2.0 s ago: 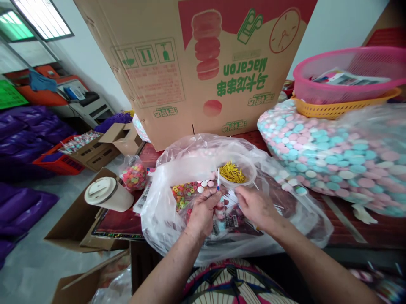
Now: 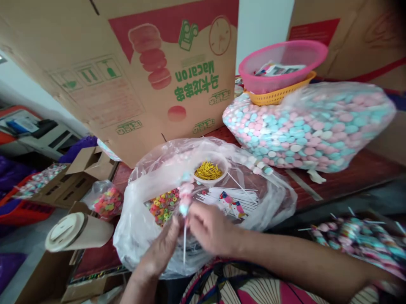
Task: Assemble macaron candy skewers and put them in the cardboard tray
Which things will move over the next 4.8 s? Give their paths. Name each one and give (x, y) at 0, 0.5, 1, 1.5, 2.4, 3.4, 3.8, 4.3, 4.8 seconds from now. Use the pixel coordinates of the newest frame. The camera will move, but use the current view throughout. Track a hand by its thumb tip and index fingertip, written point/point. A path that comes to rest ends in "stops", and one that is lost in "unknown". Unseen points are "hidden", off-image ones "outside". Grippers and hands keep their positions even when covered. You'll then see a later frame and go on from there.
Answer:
wrapped macaron candy skewer: (185, 199) (218, 223) hidden hidden hidden hidden hidden hidden hidden
macaron candy skewer: (260, 165) (260, 165) (260, 165) (260, 165) (260, 165) (260, 165) (257, 161) (273, 160) (253, 181)
right hand: (193, 214)/(199, 221) (205, 212)/(213, 213) unknown

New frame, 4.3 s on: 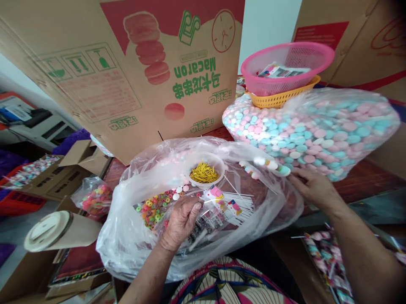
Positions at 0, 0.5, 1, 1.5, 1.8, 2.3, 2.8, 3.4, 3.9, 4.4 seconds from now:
macaron candy skewer: (271, 165) (250, 187) (240, 202) (226, 212) (223, 213) (219, 213) (220, 212) (219, 229) (209, 231) (205, 245)
clear printed candy wrapper: (208, 204) (213, 205) (221, 207) (223, 213) (222, 214) (220, 214) (220, 213) (219, 230) (208, 232) (203, 246)
left hand: (198, 205)/(204, 205) (201, 205)/(205, 208) (211, 206)/(208, 212) (233, 226)/(229, 215) (233, 225)/(233, 213) (214, 232)/(217, 212) unknown
right hand: (288, 175)/(286, 177) (280, 193)/(266, 188) (267, 199)/(257, 202) (244, 209)/(239, 213) (245, 201)/(244, 206) (240, 200)/(246, 208) (244, 204)/(246, 211) (225, 207)/(210, 195) (212, 212)/(217, 219) (216, 226)/(202, 224)

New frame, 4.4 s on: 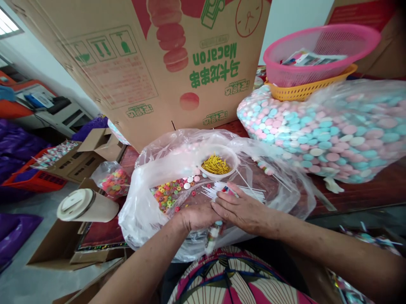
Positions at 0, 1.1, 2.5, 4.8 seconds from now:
macaron candy skewer: (214, 232) (188, 213) (201, 223) hidden
clear printed candy wrapper: (214, 232) (188, 213) (201, 223) hidden
left hand: (226, 217)/(224, 223) (193, 197)/(193, 201) (208, 208)/(207, 208) (227, 204)/(221, 195)
right hand: (228, 215)/(214, 212) (220, 165)/(222, 167) (206, 208)/(209, 216) (326, 205)/(322, 207)

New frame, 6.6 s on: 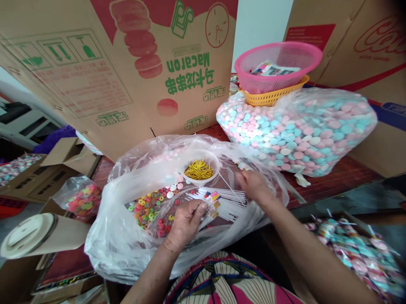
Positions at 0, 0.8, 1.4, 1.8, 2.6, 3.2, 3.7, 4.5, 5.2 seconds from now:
macaron candy skewer: (244, 168) (237, 194) (239, 200) (240, 212) (238, 209) (232, 212) (218, 213) (212, 222) (204, 229)
clear printed candy wrapper: (203, 203) (200, 205) (203, 211) (204, 209) (208, 211) (219, 218) (218, 213) (212, 222) (204, 229)
left hand: (205, 205)/(206, 213) (193, 208)/(200, 212) (198, 210)/(197, 223) (201, 207)/(199, 222) (211, 216)/(210, 210) (228, 232)/(223, 223) (235, 224)/(230, 218) (221, 219)/(222, 220) (208, 213)/(208, 211)
right hand: (235, 178)/(236, 187) (264, 193)/(253, 192) (269, 200)/(257, 201) (267, 205)/(256, 207) (266, 203)/(257, 203) (255, 206)/(252, 210) (237, 201)/(242, 208) (225, 204)/(230, 211) (210, 215)/(214, 227)

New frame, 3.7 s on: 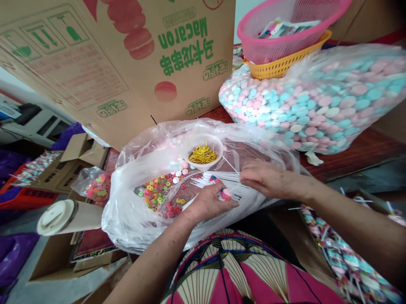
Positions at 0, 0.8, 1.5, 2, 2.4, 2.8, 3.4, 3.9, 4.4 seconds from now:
macaron candy skewer: (222, 194) (216, 202) (208, 209) (198, 222) (203, 204) (176, 214) (179, 219) (186, 209) (192, 216)
clear printed candy wrapper: (222, 194) (216, 202) (208, 209) (198, 222) (203, 204) (176, 214) (179, 219) (186, 209) (192, 216)
gold twist tie: hidden hidden hidden hidden hidden hidden hidden (182, 186) (187, 194)
left hand: (239, 203)/(234, 198) (223, 199)/(226, 200) (212, 194)/(212, 193) (209, 203)/(209, 215) (201, 204)/(205, 203) (180, 191)/(184, 195) (181, 195)/(185, 202) (186, 187)/(186, 192) (184, 196)/(188, 204)
right hand: (240, 182)/(245, 189) (228, 185)/(234, 191) (214, 196)/(218, 207) (209, 203)/(197, 202) (209, 202)/(214, 212) (191, 158)/(197, 160) unknown

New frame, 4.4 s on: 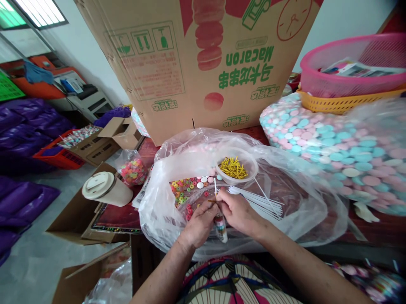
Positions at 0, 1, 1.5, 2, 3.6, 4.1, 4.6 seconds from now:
macaron candy skewer: (220, 225) (245, 205) (248, 217) (238, 222) (252, 191) hidden hidden
clear printed candy wrapper: (220, 225) (245, 205) (248, 217) (238, 222) (252, 191) hidden hidden
stack of printed wrappers: (239, 197) (239, 197) (239, 197) (239, 197) (239, 197) (236, 206) (230, 207)
gold twist tie: (217, 200) (246, 196) (248, 194) (241, 197) hidden hidden hidden
right hand: (221, 204)/(220, 207) (236, 207)/(251, 209) (247, 201)/(250, 206) (244, 203)/(239, 203) (257, 212)/(258, 206) unknown

